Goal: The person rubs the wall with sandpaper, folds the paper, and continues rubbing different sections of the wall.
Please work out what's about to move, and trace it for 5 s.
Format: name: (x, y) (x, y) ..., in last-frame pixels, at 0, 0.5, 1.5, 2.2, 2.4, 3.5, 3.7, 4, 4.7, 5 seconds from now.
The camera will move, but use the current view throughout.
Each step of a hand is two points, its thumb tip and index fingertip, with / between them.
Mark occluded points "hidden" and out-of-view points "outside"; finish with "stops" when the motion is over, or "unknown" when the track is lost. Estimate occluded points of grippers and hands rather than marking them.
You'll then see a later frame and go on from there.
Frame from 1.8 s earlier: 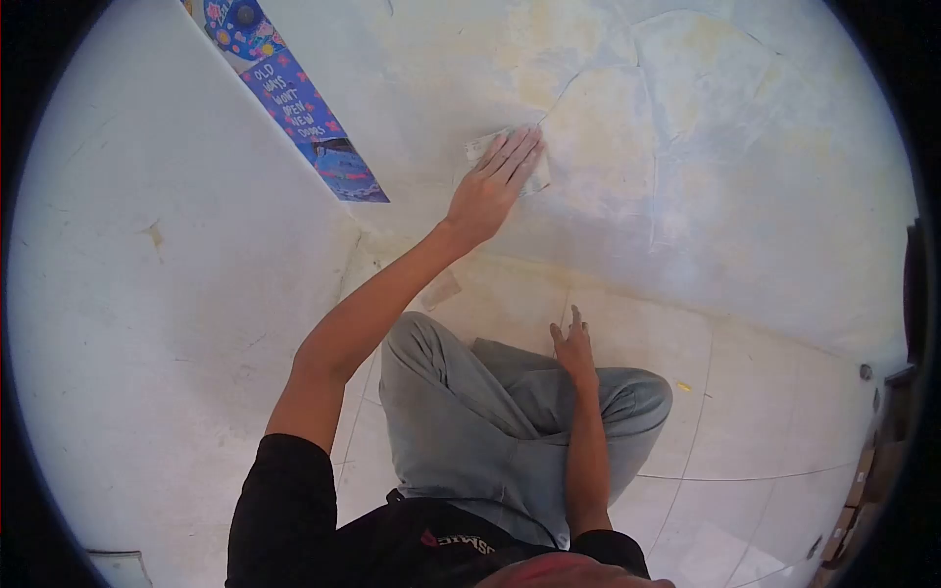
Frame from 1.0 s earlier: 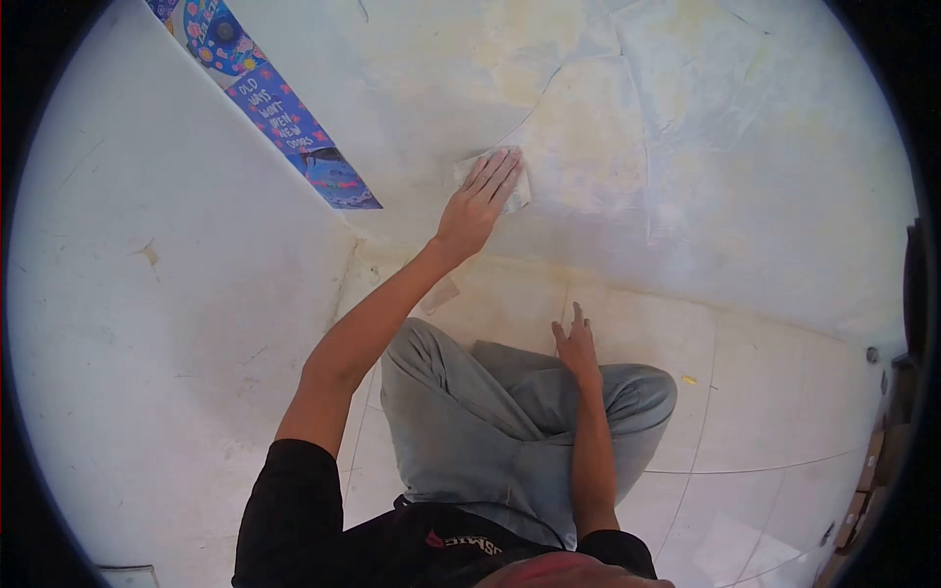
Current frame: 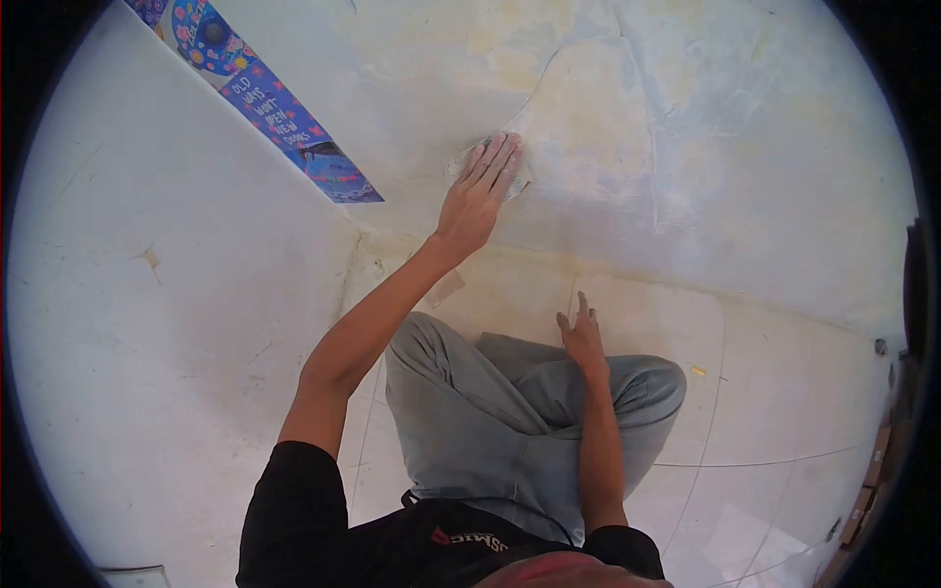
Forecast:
folded sandpaper sheet: (491, 166) (493, 165) (511, 140) (476, 240) (496, 309) (428, 469) (466, 380) (527, 208) (530, 152) (524, 157)
left hand: (493, 185)/(516, 142) (500, 183)/(520, 143) (511, 165)/(543, 121) (476, 263)/(495, 230) (497, 320)/(498, 298) (433, 461)/(442, 424) (469, 375)/(475, 343) (477, 258)/(481, 252) (502, 268)/(503, 263) (503, 270)/(504, 262)
right hand: (560, 310)/(584, 286) (561, 314)/(584, 292) (561, 309)/(587, 286) (567, 309)/(594, 286) (547, 309)/(554, 292) (410, 495)/(424, 471) (460, 397)/(473, 389) (514, 213)/(512, 177) (503, 178)/(514, 141) (500, 184)/(507, 146)

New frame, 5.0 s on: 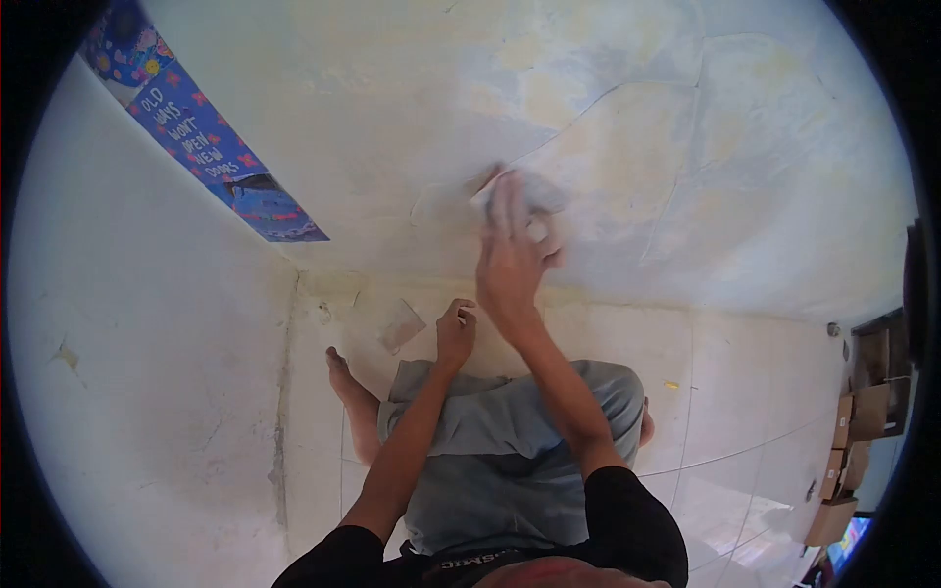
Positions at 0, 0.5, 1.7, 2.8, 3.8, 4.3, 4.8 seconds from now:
folded sandpaper sheet: (519, 197) (437, 302) (499, 347) (532, 329) (585, 343) (657, 345) (663, 365)
left hand: (470, 309)/(471, 300) (465, 307)/(473, 307) (495, 329)/(490, 327) (523, 308)/(522, 311) (571, 344)/(566, 331) (557, 327)/(557, 318) (560, 329)/(560, 322)
right hand: (487, 228)/(499, 182) (448, 322)/(442, 309) (515, 330)/(523, 332) (559, 312)/(553, 313) (588, 357)/(586, 335) (659, 337)/(659, 328) (669, 356)/(671, 353)

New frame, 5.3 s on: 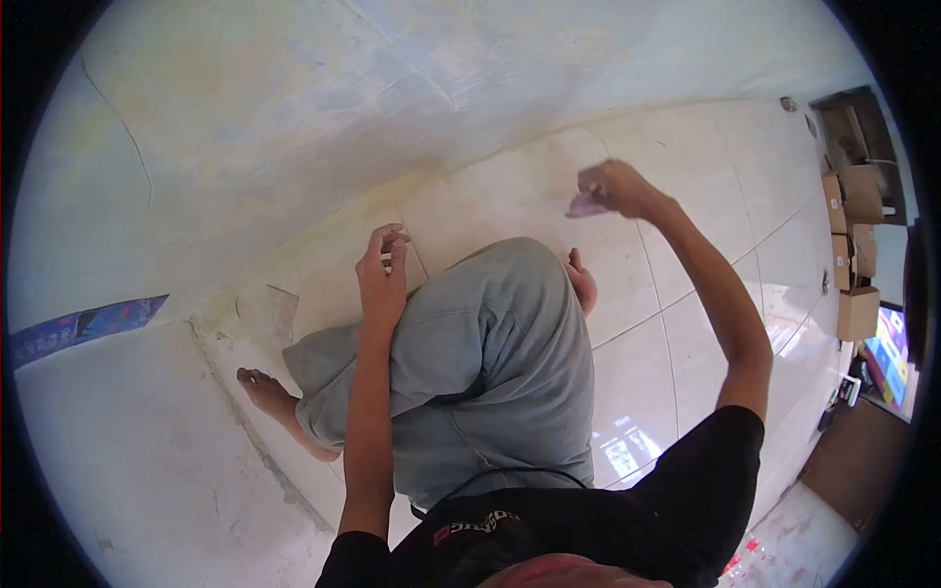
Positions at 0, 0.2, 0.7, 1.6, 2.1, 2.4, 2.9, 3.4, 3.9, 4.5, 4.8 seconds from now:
folded sandpaper sheet: (587, 203) (570, 199) (606, 214) (593, 219) (591, 223) (571, 192) (569, 181) (570, 196) (582, 210) (555, 154) (579, 196)
right hand: (591, 195)/(590, 189) (579, 195)/(575, 193) (606, 197)/(611, 186) (605, 213)/(618, 199) (600, 217)/(608, 201) (581, 188)/(588, 167) (581, 174)/(590, 163) (576, 187)/(571, 176) (594, 212)/(566, 200) (571, 152)/(552, 157) (586, 180)/(577, 181)

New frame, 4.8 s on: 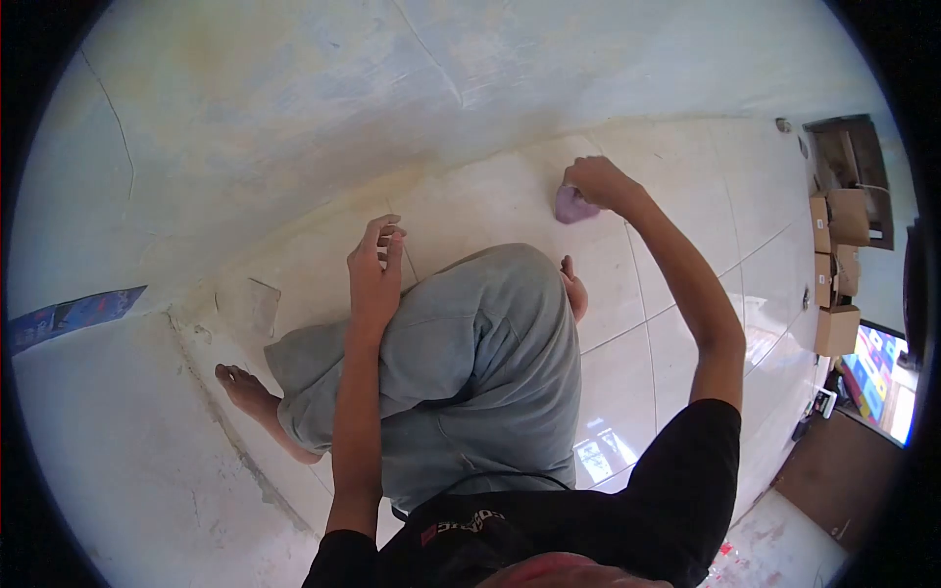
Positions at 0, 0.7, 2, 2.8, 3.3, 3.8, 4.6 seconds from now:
folded sandpaper sheet: (575, 203) (567, 179) (443, 185) (421, 189) (393, 193) (346, 248) (275, 251)
left hand: (396, 229)/(397, 216) (395, 231)/(395, 218) (355, 230)/(354, 218) (352, 226)/(352, 216) (260, 274)/(267, 258) (195, 308)/(199, 294) (181, 321)/(189, 301)
right hand: (584, 188)/(574, 188) (580, 170)/(566, 169) (438, 194)/(446, 186) (417, 204)/(422, 193) (374, 193)/(388, 185) (342, 245)/(343, 236) (271, 257)/(271, 245)

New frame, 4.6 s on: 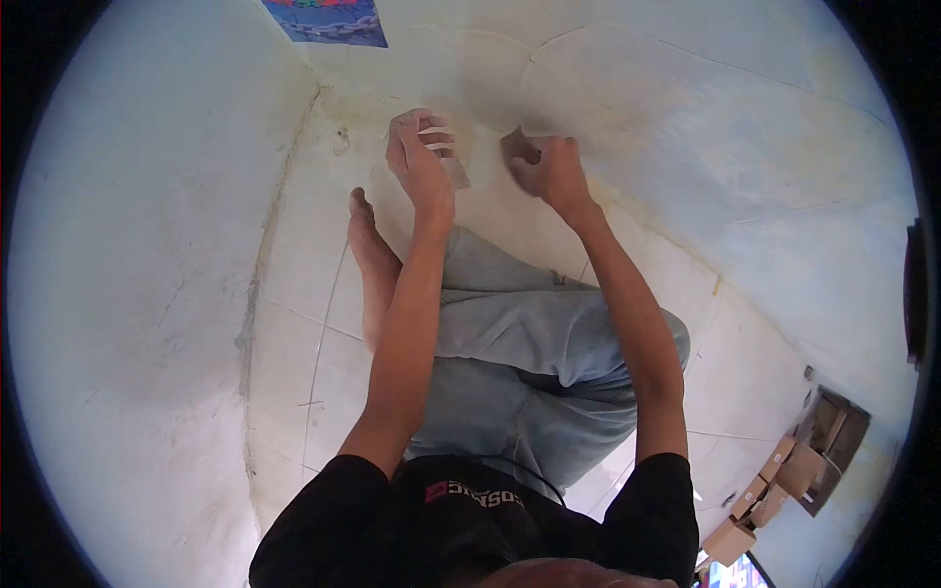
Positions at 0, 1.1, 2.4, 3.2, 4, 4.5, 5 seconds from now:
folded sandpaper sheet: (522, 159) (481, 214) (580, 226) (599, 252) (575, 237) (587, 218) (666, 97)
left hand: (405, 115)/(429, 110) (408, 115)/(432, 110) (456, 120)/(471, 124) (583, 273)/(606, 225) (571, 222)/(555, 181) (575, 232)/(608, 199) (636, 113)/(698, 82)
right hand: (516, 159)/(520, 150) (482, 207)/(486, 199) (576, 233)/(583, 219) (605, 241)/(604, 229) (612, 232)/(605, 239) (614, 234)/(597, 239) (625, 233)/(627, 214)

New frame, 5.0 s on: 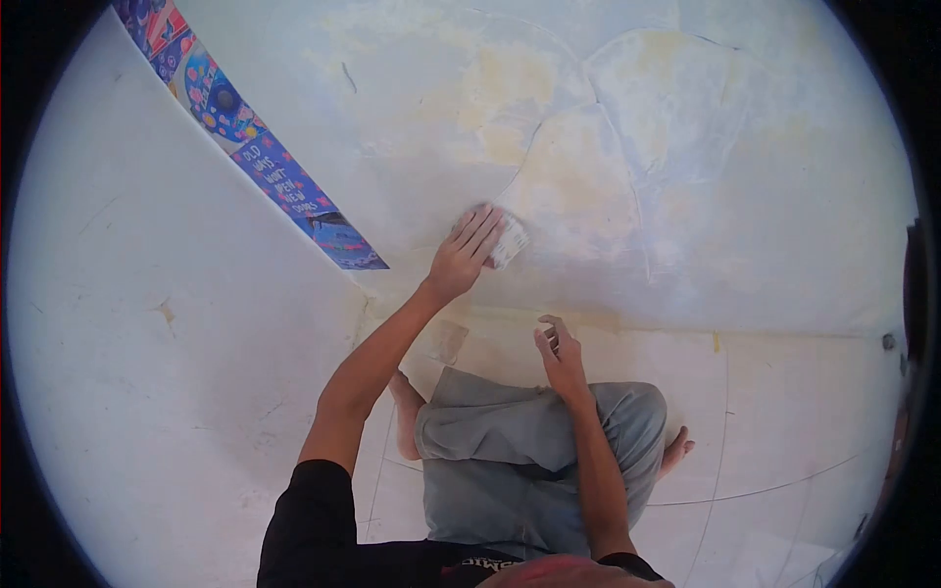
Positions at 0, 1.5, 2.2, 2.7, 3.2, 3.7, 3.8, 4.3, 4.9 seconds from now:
folded sandpaper sheet: (496, 237) (509, 225) (521, 212) (504, 230) (503, 221) (512, 214) (491, 237) (502, 220) (490, 239)
left hand: (491, 255)/(501, 216) (511, 238)/(516, 200) (516, 229)/(522, 190) (504, 247)/(508, 210) (505, 233)/(513, 193) (508, 237)/(515, 196) (490, 255)/(498, 220) (502, 236)/(506, 195) (488, 254)/(497, 216)
right hand: (537, 329)/(542, 318) (539, 339)/(553, 318) (534, 342)/(550, 320) (527, 351)/(535, 331) stops

